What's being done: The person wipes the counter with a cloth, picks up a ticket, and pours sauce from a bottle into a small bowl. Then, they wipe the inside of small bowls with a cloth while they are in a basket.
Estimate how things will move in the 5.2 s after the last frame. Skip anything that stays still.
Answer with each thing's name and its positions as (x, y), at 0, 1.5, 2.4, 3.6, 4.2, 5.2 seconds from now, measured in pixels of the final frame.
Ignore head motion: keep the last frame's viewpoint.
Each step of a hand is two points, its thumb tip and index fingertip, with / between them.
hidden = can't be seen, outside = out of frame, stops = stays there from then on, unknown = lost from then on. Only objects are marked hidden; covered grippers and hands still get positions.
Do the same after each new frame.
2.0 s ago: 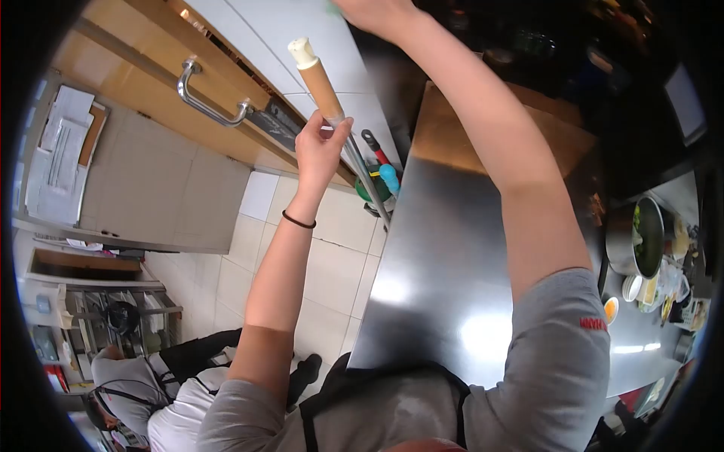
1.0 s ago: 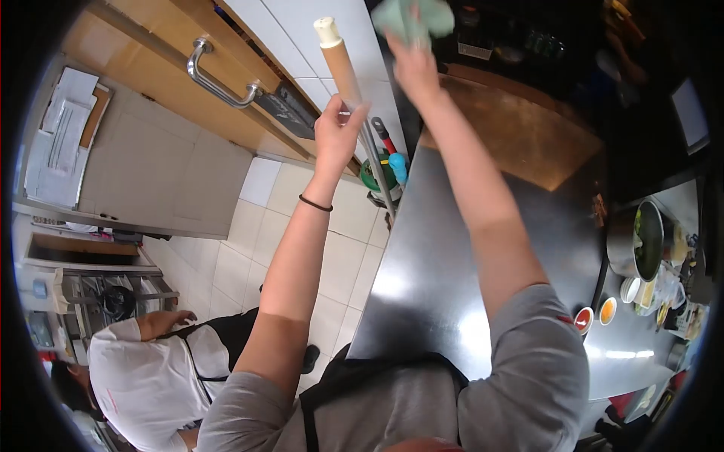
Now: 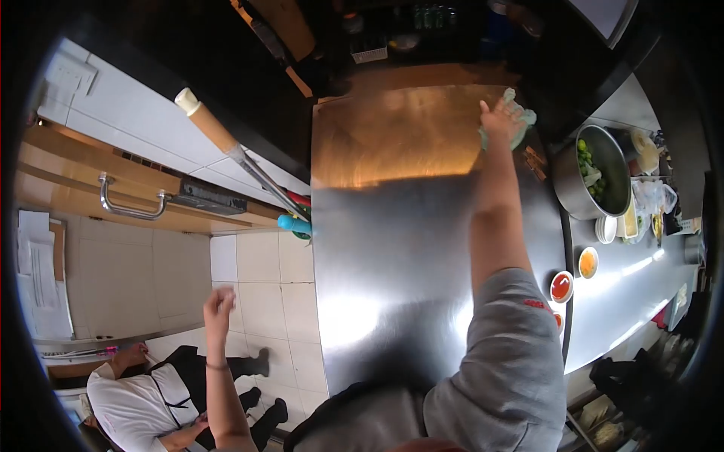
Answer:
green wiping cloth: (511, 122) (392, 284) (420, 402) (617, 289) stops
bunch of wooden clips: (535, 163) (481, 247) (506, 430) (630, 408) (640, 376) (577, 355)
left hand: (230, 292)/(231, 288) (389, 361)/(383, 339) (429, 447)/(425, 442) (642, 402)/(641, 397) (649, 365)/(646, 363) (570, 372)/(572, 355)
right hand: (486, 99)/(505, 95) (483, 250)/(484, 236) (513, 430)/(512, 420) (636, 408)/(637, 401) (645, 375)/(636, 377) (582, 352)/(575, 354)

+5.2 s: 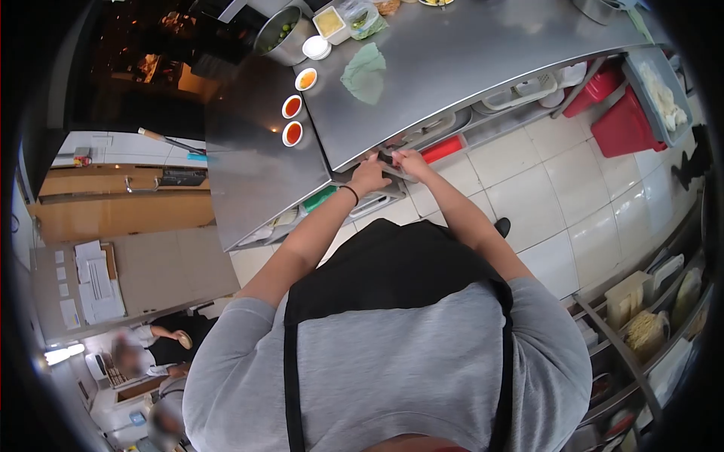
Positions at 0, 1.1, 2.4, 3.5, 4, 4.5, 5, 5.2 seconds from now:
bunch of wooden clips: (386, 158) (401, 165) (458, 128) hidden hidden hidden hidden hidden
left hand: (390, 181)/(387, 162) (403, 170)/(405, 173) (348, 209)/(346, 199) (547, 146)/(548, 136) (627, 94)/(624, 90) unknown
right hand: (392, 154)/(394, 161) (424, 148)/(406, 149) (465, 132)/(472, 107) (573, 164)/(572, 166) (653, 100)/(652, 96) unknown

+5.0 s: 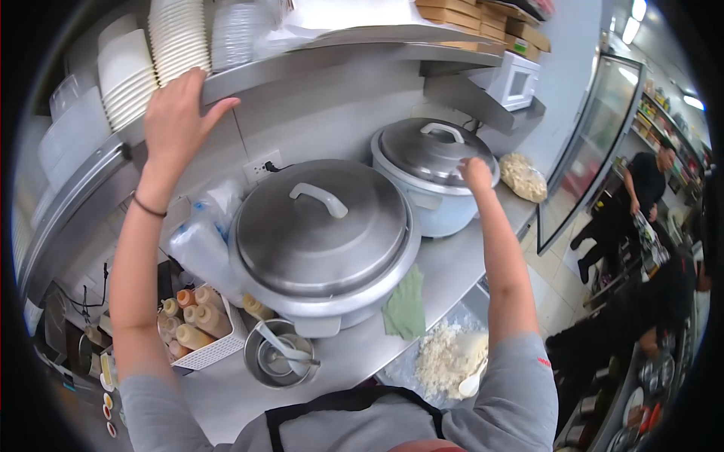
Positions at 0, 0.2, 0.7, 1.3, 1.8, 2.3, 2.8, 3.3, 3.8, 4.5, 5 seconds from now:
green wiping cloth: (129, 418) (129, 418) (129, 418) (129, 418) (129, 418) (129, 418) (129, 418) (129, 418) (129, 418) (129, 418) (138, 437)
smaller steel rice cooker lid: (437, 150) (433, 150) (434, 132) (430, 152) stops
left hand: (229, 97)/(201, 70) (237, 93)/(211, 70) (220, 97)/(209, 72) (232, 93)/(215, 71) (226, 93)/(209, 74) (235, 92)/(218, 73) (234, 98)/(202, 84) (191, 401)/(173, 386) outside outside outside
right hand: (459, 166)/(462, 160) (455, 131)/(457, 131) (460, 107)/(460, 109) (446, 123)/(447, 124) (447, 121)/(448, 123) (447, 121)/(448, 122) (431, 143)/(442, 133) (307, 327)/(304, 316) outside (133, 449)/(129, 446) (132, 430)/(130, 427)

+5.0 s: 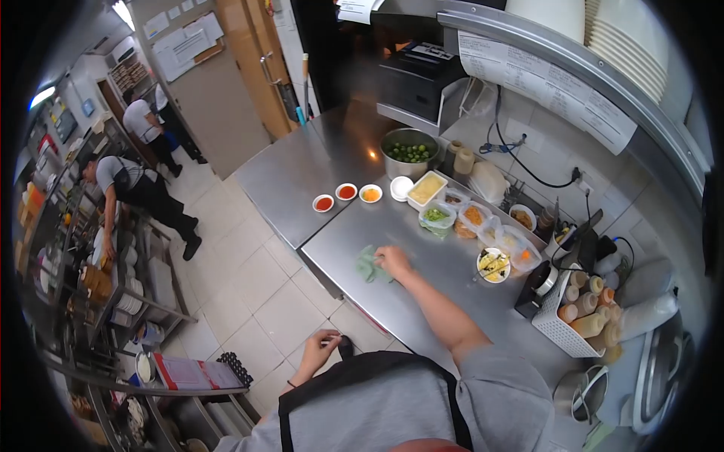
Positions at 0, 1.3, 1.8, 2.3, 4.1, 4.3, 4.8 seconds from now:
green wiping cloth: (372, 266) (376, 284) (388, 295) (432, 302) (357, 236) (369, 250) (494, 359)
plate with bamboo steamer of dumplings: hidden (121, 221) (121, 221) (121, 221) (274, 173) stops
left hand: (339, 336)/(337, 332) (344, 265)/(347, 259) (378, 259)/(382, 255) (358, 233)/(360, 232) (266, 187)/(265, 188) (268, 188)/(267, 191) (255, 213)/(253, 216)
right hand: (378, 256)/(379, 251) (406, 262)/(404, 260) (378, 294)/(373, 279) (424, 315)/(430, 297) (343, 234)/(357, 224) (356, 254)/(370, 246) (499, 350)/(515, 354)

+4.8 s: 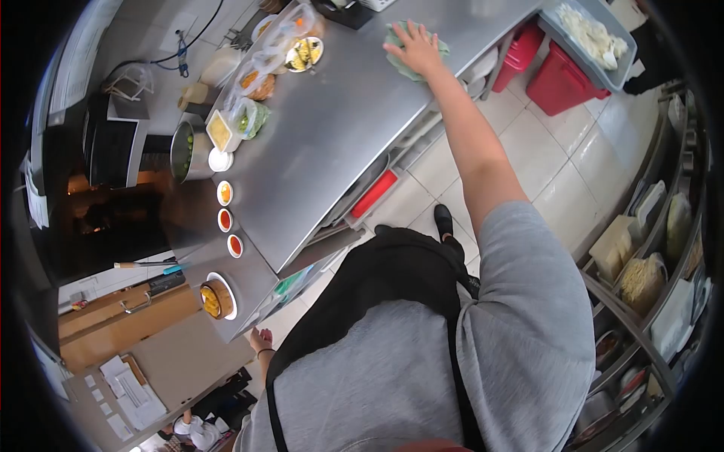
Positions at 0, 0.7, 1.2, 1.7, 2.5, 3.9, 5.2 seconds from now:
plate with bamboo steamer of dumplings: (218, 298) (218, 298) (218, 298) (218, 298) (218, 298) (193, 280) (111, 265)
wooden clip: hidden hidden hidden hidden (209, 271) (195, 235) (195, 235)
left hand: (251, 323)/(256, 326) (243, 313)/(246, 314) (265, 329)/(267, 330) (261, 332)/(265, 333) (229, 321)/(231, 319) (212, 289)/(212, 287) (111, 135)/(103, 131)
right hand: (397, 40)/(406, 22) (450, 87)/(444, 88) (457, 76)/(448, 77) (480, 71)/(475, 72) (202, 265)/(205, 264) (200, 237)/(196, 236) (394, 63)/(389, 47)

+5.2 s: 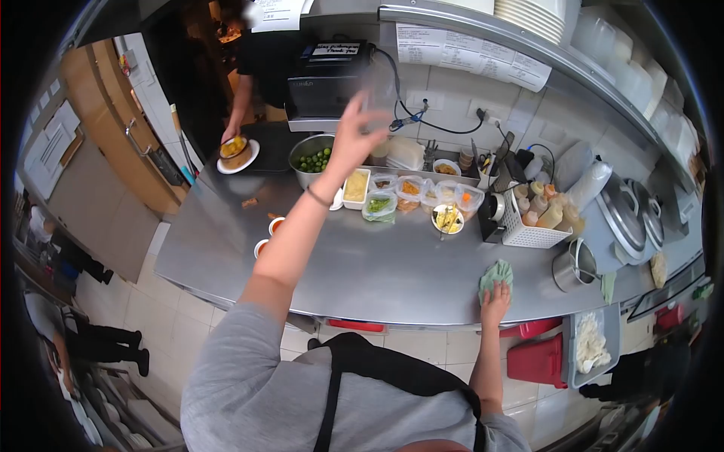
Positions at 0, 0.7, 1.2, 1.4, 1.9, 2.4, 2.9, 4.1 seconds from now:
green wiping cloth: (496, 280) (496, 280) (496, 279) (496, 279) (497, 278) (498, 279) (493, 286) (417, 233)
wooden clip: (250, 203) (250, 203) (250, 203) (250, 203) (250, 203) (265, 196) (266, 204) (338, 237)
wooden clip: (273, 216) (273, 216) (273, 216) (273, 216) (273, 216) (273, 216) (271, 213) (348, 240)
white paper order ticket: (420, 44) outside hidden hidden hidden hidden hidden hidden
left hand: (383, 125)/(386, 114) outside unknown

